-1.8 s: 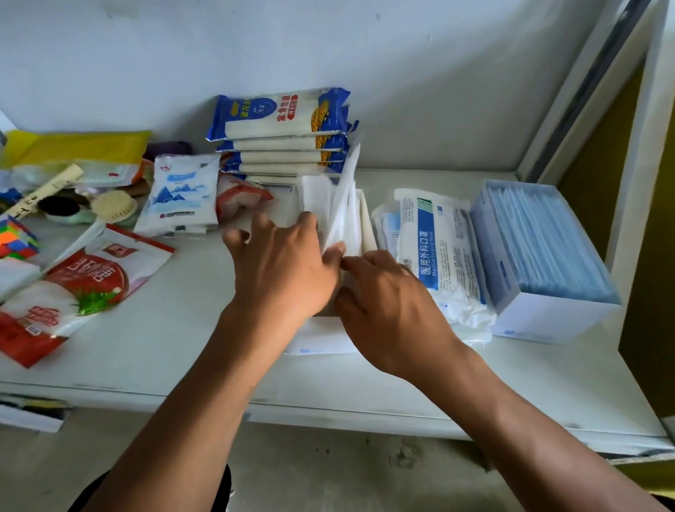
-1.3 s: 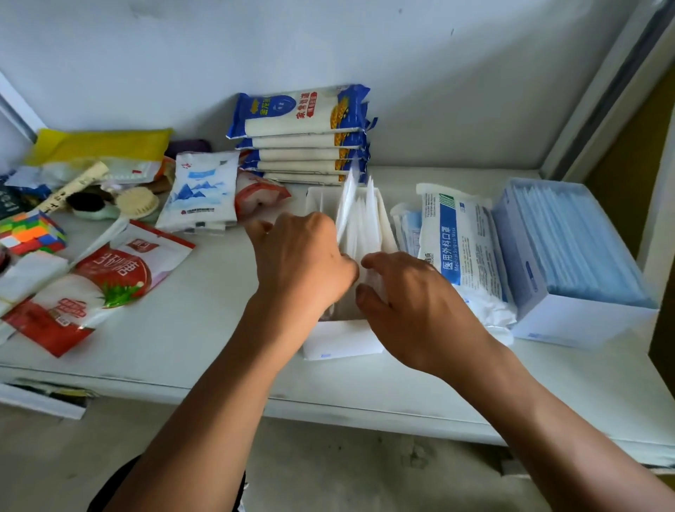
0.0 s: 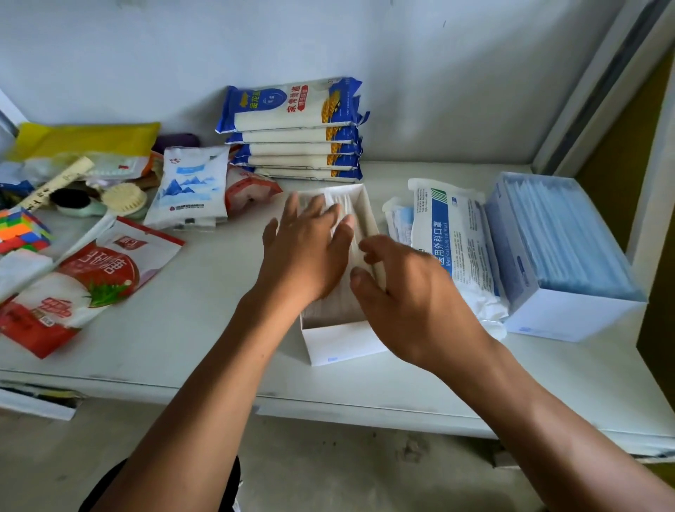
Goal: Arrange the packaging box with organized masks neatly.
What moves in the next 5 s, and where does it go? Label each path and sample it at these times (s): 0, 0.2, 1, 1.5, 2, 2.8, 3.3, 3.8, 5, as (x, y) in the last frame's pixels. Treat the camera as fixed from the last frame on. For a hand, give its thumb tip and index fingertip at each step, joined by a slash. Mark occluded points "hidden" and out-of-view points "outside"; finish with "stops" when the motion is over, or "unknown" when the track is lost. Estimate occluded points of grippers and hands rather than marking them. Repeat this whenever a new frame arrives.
white cardboard mask box: (340, 285) (340, 285) (340, 285) (340, 285) (340, 285) (340, 285) (340, 285) (376, 264) (426, 260)
pale blue mask box: (559, 260) (559, 260) (559, 260) (559, 260) (559, 260) (559, 260) (559, 260) (559, 260) (524, 268)
bunch of white wrapped masks: (335, 259) (343, 261) (370, 247) (370, 247) (370, 247) (370, 247) (370, 247) (376, 242) (435, 237)
bunch of blue wrapped masks: (564, 234) (564, 234) (562, 227) (571, 229) (577, 220) (603, 234) (603, 234) (603, 234) (512, 244)
white mask pack with blue label: (456, 243) (456, 243) (456, 243) (456, 243) (456, 243) (455, 240) (442, 236) (505, 149) (376, 214)
clear pack of blue masks: hidden (440, 309) (440, 309) (440, 309) (440, 309) (440, 309) (410, 240) (474, 156) (369, 307)
clear pack of blue masks: hidden (444, 332) (444, 332) (444, 332) (444, 332) (444, 332) (402, 261) (452, 160) hidden
left hand: (345, 216)/(339, 204) (358, 227)/(342, 219) (407, 216)/(401, 218) (415, 229)/(410, 224) (432, 233)/(424, 234) (434, 252)/(422, 251) (364, 208)/(343, 190) (352, 230)/(335, 198) (365, 220)/(383, 210)
right hand: (355, 265)/(359, 246) (421, 222)/(425, 212) (535, 232)/(545, 215) (563, 240)/(579, 212) (515, 235)/(526, 227) (425, 300)/(448, 244) (422, 302)/(434, 244) (484, 214)/(511, 177) (532, 222)/(534, 238)

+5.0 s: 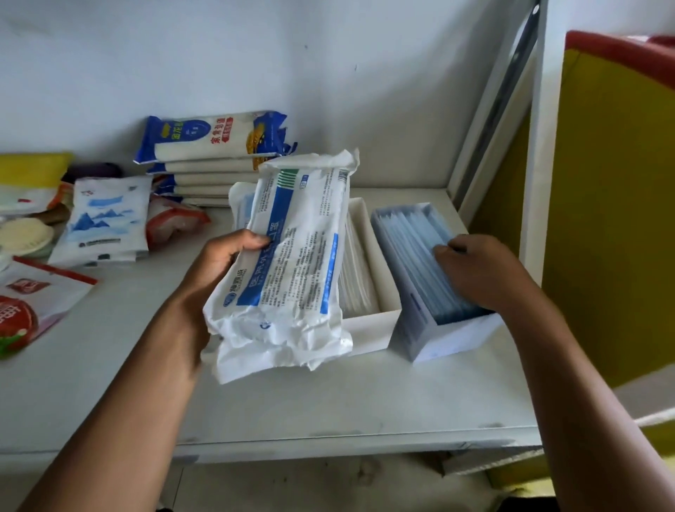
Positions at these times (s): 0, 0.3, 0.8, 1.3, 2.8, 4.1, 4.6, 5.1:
pale blue mask box: (435, 285) (426, 282) (418, 273) (419, 330) stops
bunch of blue wrapped masks: (424, 264) (420, 261) (410, 253) hidden hidden hidden hidden hidden
white mask pack with blue label: (290, 245) (283, 246) (285, 238) (339, 216) (459, 202) (423, 213) (389, 240) (282, 291)
clear pack of blue masks: (274, 340) (266, 340) (272, 329) (253, 231) (400, 222) (214, 247) (257, 289) (251, 311)
clear pack of blue masks: hidden hidden hidden (231, 283) (268, 297) (213, 356) stops
left hand: (266, 255)/(293, 242) (254, 249)/(288, 235) (256, 240)/(288, 226) (310, 220)/(324, 193) (272, 269)/(267, 251) (206, 239)/(211, 231) (243, 263)/(222, 260) (206, 218)/(245, 262)
right hand: (436, 244)/(442, 257) (435, 242)/(435, 261) (423, 233)/(424, 244) (356, 217)/(345, 216) (442, 198)/(420, 189) (412, 213)/(396, 191) (394, 241)/(368, 220) (327, 259)/(315, 227)

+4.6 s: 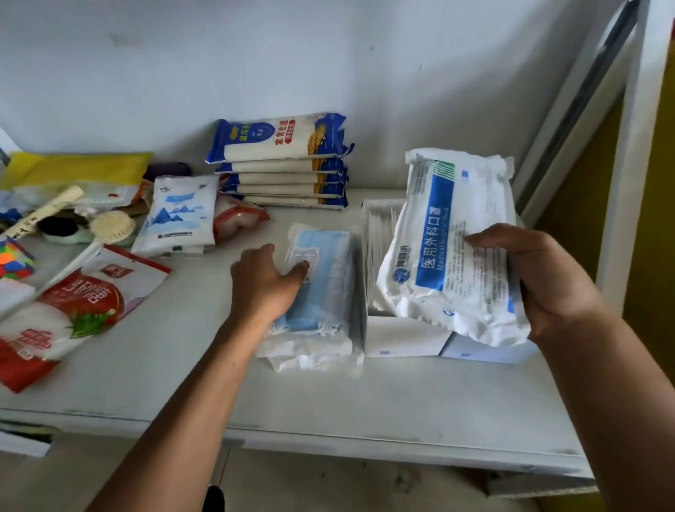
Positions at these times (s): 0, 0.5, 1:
white mask pack with blue label: (456, 245) (346, 291) (290, 256)
clear pack of blue masks: (314, 287) (308, 307) (302, 330)
left hand: (303, 261)/(282, 257) (280, 216)/(313, 260) (277, 260)/(280, 253)
right hand: (467, 247)/(436, 224) (403, 263)/(395, 230) (511, 234)/(527, 222)

